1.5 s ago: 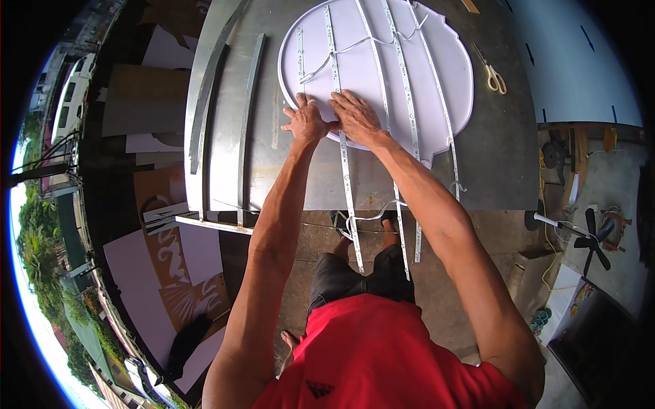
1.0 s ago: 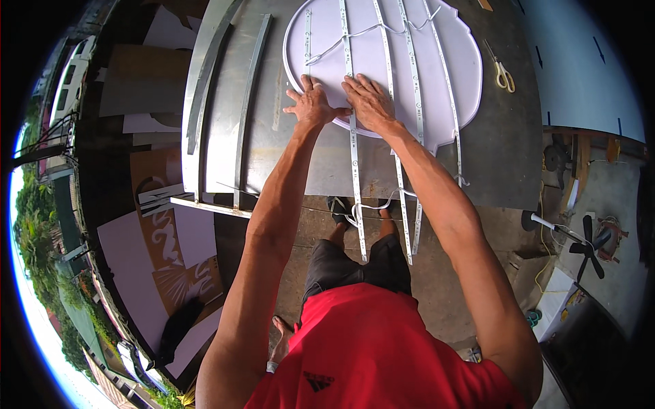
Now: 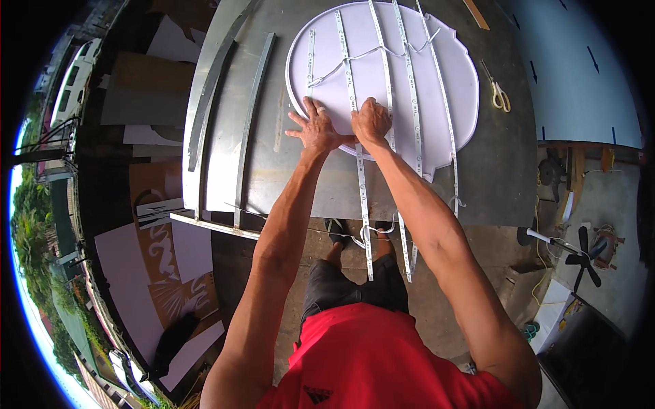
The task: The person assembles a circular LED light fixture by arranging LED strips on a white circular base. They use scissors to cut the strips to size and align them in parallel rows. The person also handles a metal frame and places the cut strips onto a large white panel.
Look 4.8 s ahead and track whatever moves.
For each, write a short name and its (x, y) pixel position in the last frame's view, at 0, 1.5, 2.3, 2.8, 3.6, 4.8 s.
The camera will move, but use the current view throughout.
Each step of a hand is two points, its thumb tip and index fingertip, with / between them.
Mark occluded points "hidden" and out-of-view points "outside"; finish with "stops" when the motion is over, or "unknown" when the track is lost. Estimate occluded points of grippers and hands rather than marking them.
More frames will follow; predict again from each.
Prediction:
white LED strip: (350, 90) (350, 102) (350, 108) (349, 107) (346, 97) (344, 93)
white LED strip: (392, 133) (394, 154) (394, 154) (395, 164) (391, 152) (391, 152)
white LED strip: (418, 133) (418, 133) (418, 133) (418, 133) (418, 133) (417, 151)
right hand: (353, 113)/(366, 109) (349, 170)/(348, 180) (348, 174)/(351, 182) (391, 181)/(396, 184) (390, 180)/(388, 185) (412, 143)/(420, 145)

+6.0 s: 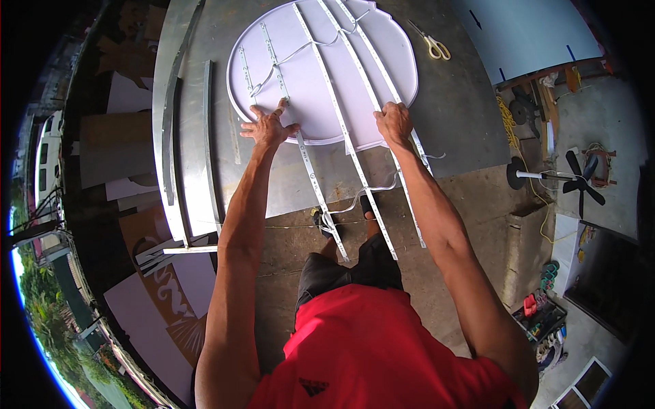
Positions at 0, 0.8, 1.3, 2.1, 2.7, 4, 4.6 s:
right hand: (376, 112)/(385, 112) (408, 114)/(410, 117) (409, 128)/(409, 134) (412, 129)/(417, 132) (344, 125)/(350, 126) (307, 171)/(311, 179) (311, 164)/(313, 172)

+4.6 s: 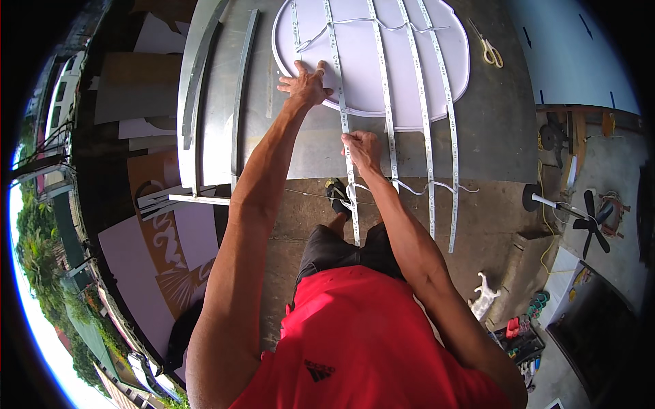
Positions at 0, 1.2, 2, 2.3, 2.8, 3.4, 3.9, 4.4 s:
left hand: (331, 93)/(322, 63) (337, 83)/(307, 65) (341, 98)/(311, 63) (345, 101)/(307, 65) (341, 92)/(308, 65) (340, 91)/(308, 64) (341, 91)/(308, 65) (335, 93)/(304, 67)
right hand: (343, 134)/(343, 142) (342, 134)/(343, 140) (344, 135)/(345, 140) (343, 135)/(345, 142) (343, 135)/(344, 142) (343, 134)/(343, 140) (373, 133)/(378, 137) (494, 65)/(497, 58)

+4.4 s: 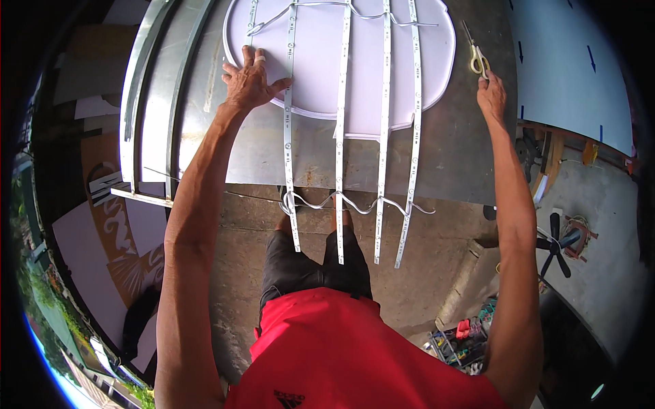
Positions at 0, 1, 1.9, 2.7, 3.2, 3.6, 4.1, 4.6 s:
white LED strip: (291, 51) (285, 57) (276, 56) (283, 57) (286, 61) (290, 57) stops
cream-handled scissors: (476, 52) (475, 60) (475, 63) (348, 103) (332, 102) (335, 98) (331, 101) (334, 104)
left hand: (289, 84)/(259, 51) (282, 82)/(257, 57) (274, 91)/(251, 53) (283, 84)/(253, 55) (285, 83)/(256, 54) (288, 82)/(258, 51) (284, 84)/(254, 50) (281, 101)/(275, 106)
right hand: (481, 76)/(486, 69) (482, 81)/(484, 77) (473, 84)/(479, 78) (363, 105)/(372, 112) (338, 101)/(357, 107) (346, 97)/(359, 104) (343, 105)/(355, 108) (348, 110)/(358, 111)

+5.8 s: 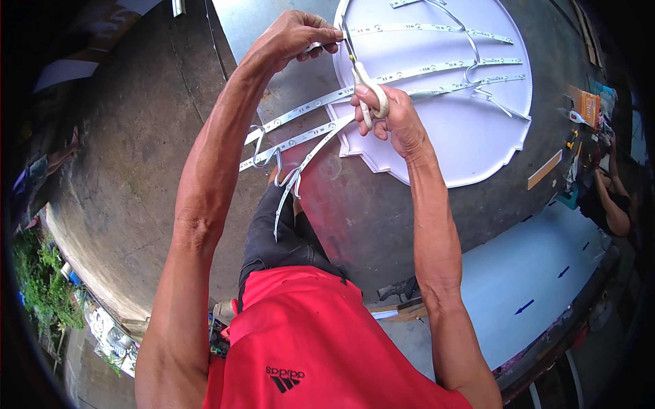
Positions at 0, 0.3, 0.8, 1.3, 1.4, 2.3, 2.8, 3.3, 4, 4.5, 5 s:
short white LED strip: (408, 2) (408, 2) (408, 2) (408, 2) (408, 2) (408, 2) (408, 2) outside outside outside outside
white LED strip: (399, 28) (402, 27) (403, 28) (429, 34) (429, 34) (429, 34) (429, 34) (429, 34) (425, 28) (429, 30) (431, 25)
white LED strip: (338, 95) (338, 95) (338, 95) (338, 95) (338, 95) (358, 82) (360, 79) (369, 79) stops
white LED strip: (344, 122) (344, 122) (344, 122) (344, 122) (344, 122) (366, 111) (371, 103) (374, 107) (383, 108) stops
cream-handled scissors: (359, 72) (358, 72) (357, 72) (374, 89) (394, 115) (419, 230) stops
white LED strip offcut: hidden hidden hidden (308, 55) (306, 52) (230, 113) (256, 102) (248, 118) (237, 139) stops
left hand: (342, 36)/(335, 42) (342, 36)/(336, 42) (342, 38)/(336, 43) (333, 39)/(330, 47) (329, 36)/(326, 45) (339, 111)/(344, 91) (340, 106)/(337, 97) (383, 9)/outside outside outside (367, 28)/outside
right hand: (358, 88)/(356, 105) (356, 89)/(356, 103) (352, 91)/(357, 105) (367, 117)/(365, 115) (385, 140)/(380, 133) (425, 201)/(428, 192) (405, 78)/(420, 66) (390, 67)/(421, 56) (388, 51)/(403, 30) (386, 37)/(408, 25) (389, 28)/(415, 17)

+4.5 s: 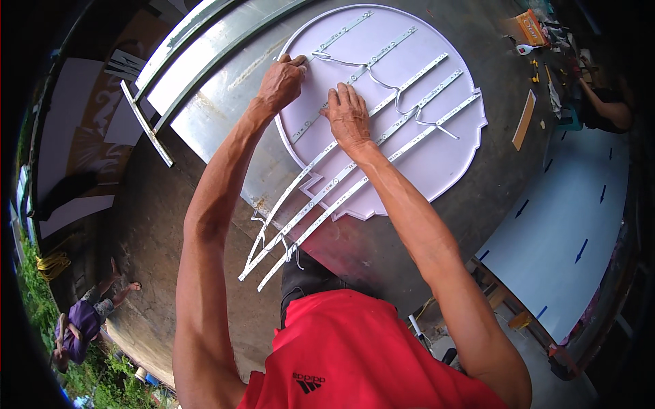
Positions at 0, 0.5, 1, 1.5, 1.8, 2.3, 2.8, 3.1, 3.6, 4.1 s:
white LED strip: (354, 77) (353, 71) (356, 70) (353, 67) (353, 67) (368, 57) (354, 65) stops
left hand: (300, 76)/(301, 72) (306, 110)/(302, 60) (301, 107)/(304, 57) (310, 85)/(301, 52) (308, 70)/(303, 45) (375, 58)/(352, 38) (350, 64)/(338, 40) (345, 66)/(336, 38) (345, 65)/(337, 39) (320, 82)/(339, 42)
right hand: (323, 109)/(332, 90) (321, 100)/(334, 79) (321, 99)/(334, 79) (319, 97)/(333, 76) (319, 98)/(333, 75) (328, 93)/(331, 73) (319, 100)/(333, 71) (319, 102)/(334, 73) (321, 101)/(337, 73) (326, 98)/(335, 77)

